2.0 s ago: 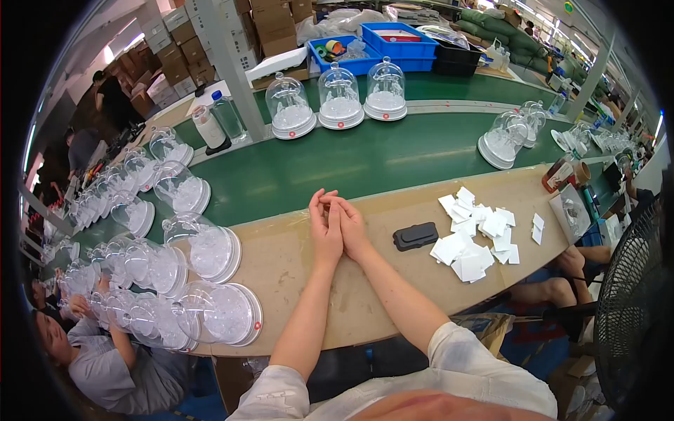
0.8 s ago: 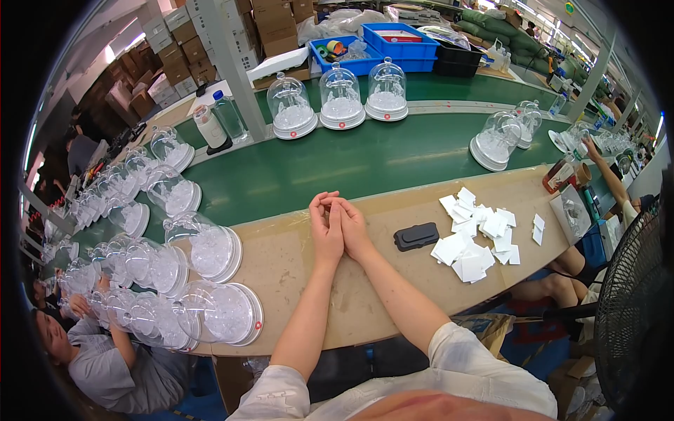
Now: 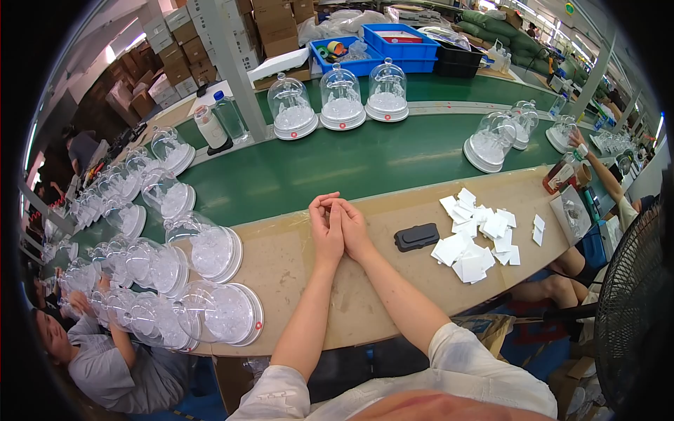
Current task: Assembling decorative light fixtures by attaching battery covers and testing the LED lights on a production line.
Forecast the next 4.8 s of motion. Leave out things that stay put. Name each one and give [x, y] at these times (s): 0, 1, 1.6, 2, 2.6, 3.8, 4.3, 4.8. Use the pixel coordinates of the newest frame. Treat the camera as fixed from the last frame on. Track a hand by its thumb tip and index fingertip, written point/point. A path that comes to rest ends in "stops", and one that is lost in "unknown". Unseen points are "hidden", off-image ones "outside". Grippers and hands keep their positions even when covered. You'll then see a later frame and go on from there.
clear dome lamp with white base: [490, 142] [490, 142] [490, 142] [490, 142] [490, 142] [490, 147] [471, 135] [375, 110]
white square battery cover: hidden hidden hidden hidden [470, 267] [472, 279] [474, 277] [490, 263]
left hand: [335, 205]/[330, 196] [334, 205]/[328, 195] [330, 204]/[329, 195] [322, 204]/[332, 199] [309, 200]/[319, 196] [465, 154]/[442, 113] [450, 139]/[414, 100] [304, 120]/[309, 109]
right hand: [335, 203]/[324, 204] [333, 203]/[323, 204] [331, 204]/[321, 206] [407, 205]/[395, 202] [460, 284]/[470, 258] [457, 287]/[467, 287] [462, 286]/[473, 286] [481, 260]/[490, 261]

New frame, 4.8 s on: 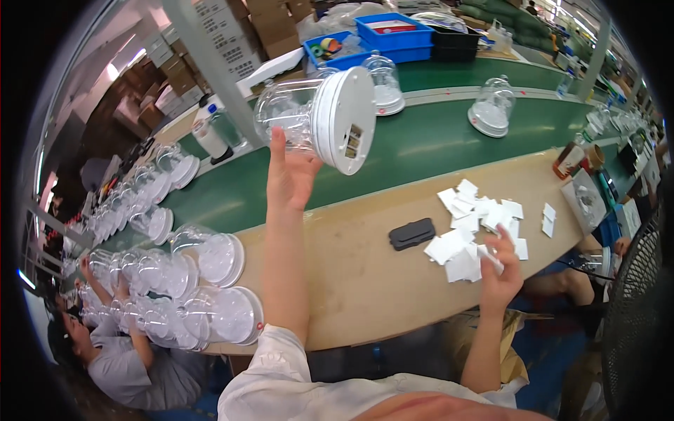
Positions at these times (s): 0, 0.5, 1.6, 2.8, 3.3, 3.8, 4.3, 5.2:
clear dome lamp with white base: [318, 119] [263, 108] [253, 115] [245, 120] [243, 117] [236, 115] [252, 131] [262, 173]
white square battery cover: [490, 259] [459, 245] [266, 154] [266, 163] [292, 148] [291, 134] hidden hidden
left hand: [279, 129]/[290, 115] [223, 130]/[275, 101] [221, 174]/[252, 134] [222, 169]/[250, 133] [208, 169]/[245, 126] [199, 169]/[232, 119] [270, 135]/[211, 128] [235, 146]/[240, 143]
right hand: [481, 256]/[490, 257] [459, 239]/[459, 236] [276, 190]/[283, 133] [276, 195]/[291, 121] [280, 178]/[293, 122] [288, 152]/[283, 117] [434, 98]/[432, 81] [478, 234]/[476, 228]

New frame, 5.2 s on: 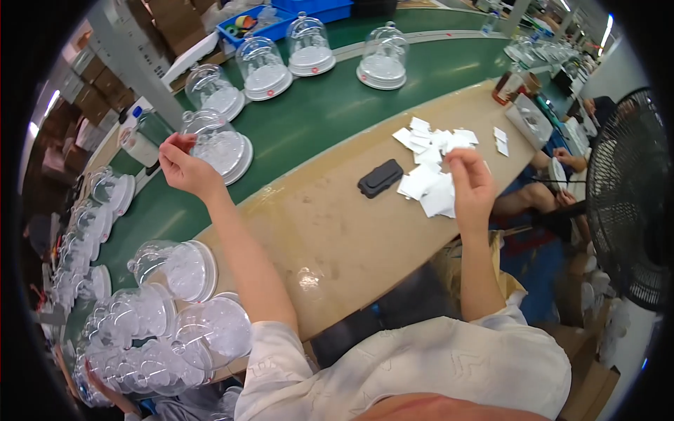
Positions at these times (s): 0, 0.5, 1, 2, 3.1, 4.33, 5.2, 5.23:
clear dome lamp with white base: [383, 57] [383, 57] [383, 57] [376, 60] [222, 106] [229, 114] [296, 109] [299, 109]
white square battery cover: hidden [436, 200] [442, 199] [445, 204] [444, 164] [355, 81] [360, 93] [361, 93]
left hand: [170, 141]/[174, 138] [266, 119]/[280, 132] [267, 124]/[279, 137] [371, 75]/[339, 40] [168, 138]/[183, 95] [148, 149]/[193, 101] unknown
right hand: [453, 164]/[449, 158] [426, 210]/[450, 189] [438, 193]/[442, 190] [450, 200]/[452, 199] [440, 160]/[442, 151] [372, 90]/[374, 34] [375, 82]/[389, 61] [374, 81]/[387, 60]

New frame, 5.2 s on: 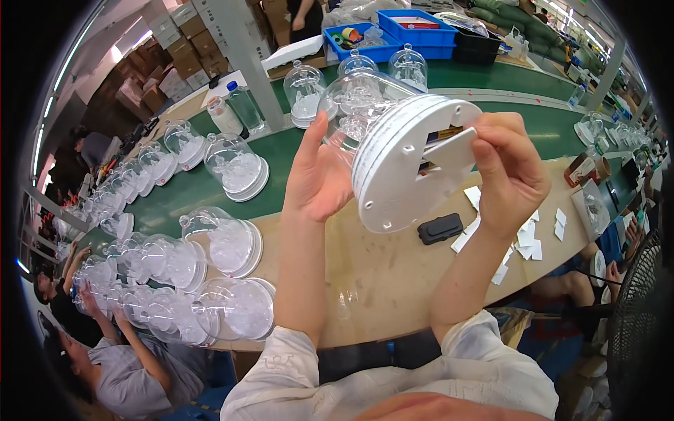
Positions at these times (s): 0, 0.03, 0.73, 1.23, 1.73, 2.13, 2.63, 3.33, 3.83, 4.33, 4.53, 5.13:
clear dome lamp with white base: [397, 149] [399, 150] [382, 134] [391, 142] [407, 148] [413, 149] [408, 148] [405, 150] [395, 147] [382, 144] [382, 146] [387, 153]
white square battery cover: [451, 151] [451, 150] [432, 134] [443, 139] [461, 143] [459, 144] [454, 143] [450, 150] [449, 153] [437, 159] [439, 161] [434, 182]
right hand: [465, 143]/[481, 129] [465, 143]/[481, 128] [433, 140]/[450, 116] [465, 135]/[475, 115] [481, 139]/[491, 122] [478, 138]/[483, 116] [472, 132]/[479, 114] [472, 134]/[474, 122] [462, 132]/[470, 110] [452, 139]/[450, 105] [454, 141]/[453, 107] [446, 177]/[454, 133]

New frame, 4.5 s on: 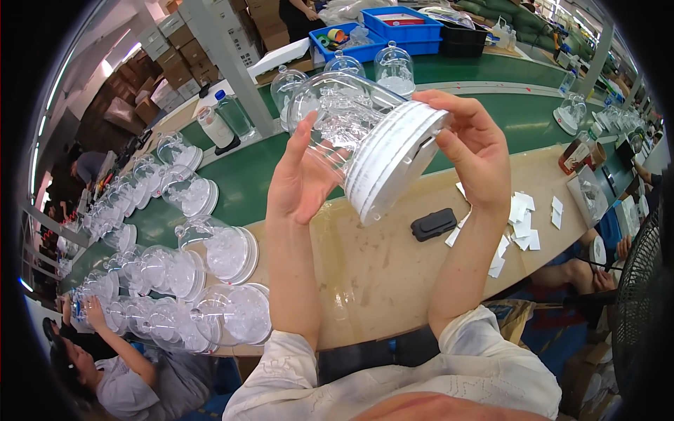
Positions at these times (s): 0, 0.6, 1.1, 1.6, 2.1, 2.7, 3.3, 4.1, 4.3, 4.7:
clear dome lamp with white base: [366, 145] [376, 151] [401, 147] [376, 142] [373, 143] [362, 141] [306, 146] [318, 147] stops
white square battery cover: [422, 157] [418, 179] [441, 151] [420, 150] [422, 157] [406, 155] hidden hidden hidden hidden
left hand: [300, 121]/[322, 108] [301, 125]/[330, 112] [292, 123]/[342, 112] [278, 120]/[325, 109] [280, 120]/[319, 108] [276, 120]/[313, 111] [321, 145]/[266, 119] [256, 130]/[268, 148] [269, 128]/[279, 155] [328, 154]/[332, 149]
right hand: [436, 135]/[434, 101] [430, 172]/[435, 128] [432, 147]/[466, 101] [419, 140]/[440, 116] [428, 140]/[439, 98] [424, 122]/[415, 86] [468, 103]/[448, 90] [436, 121]/[433, 109] [417, 144]/[420, 133] [367, 190]/[358, 167]

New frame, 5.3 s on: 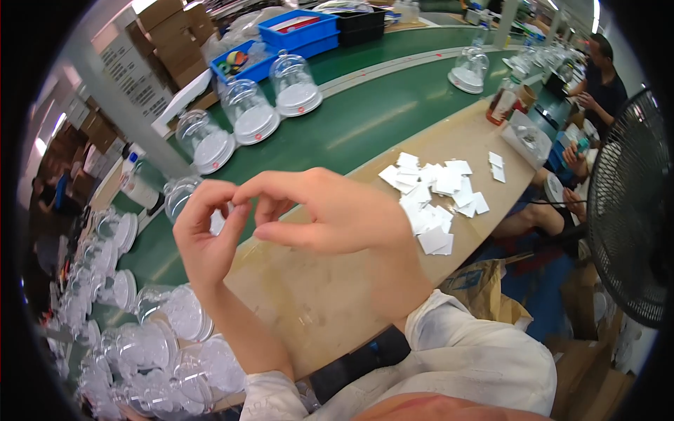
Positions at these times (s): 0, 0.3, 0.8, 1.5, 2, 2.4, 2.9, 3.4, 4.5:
white square battery cover: hidden hidden hidden hidden hidden hidden [405, 234] [435, 232] [456, 240]
left hand: [241, 205]/[237, 196] [259, 195]/[260, 180] [223, 192]/[226, 170] [223, 191]/[227, 171] [231, 194]/[230, 175] [235, 191]/[235, 174] [211, 193]/[217, 184] [251, 192]/[258, 184] [310, 195]/[318, 195]
right hand: [267, 236]/[242, 207] [290, 231]/[248, 192] [266, 269]/[219, 184] [266, 261]/[220, 183] [271, 254]/[226, 184] [271, 252]/[235, 181] [397, 237]/[392, 222] [426, 238]/[442, 212] [451, 229]/[447, 222]

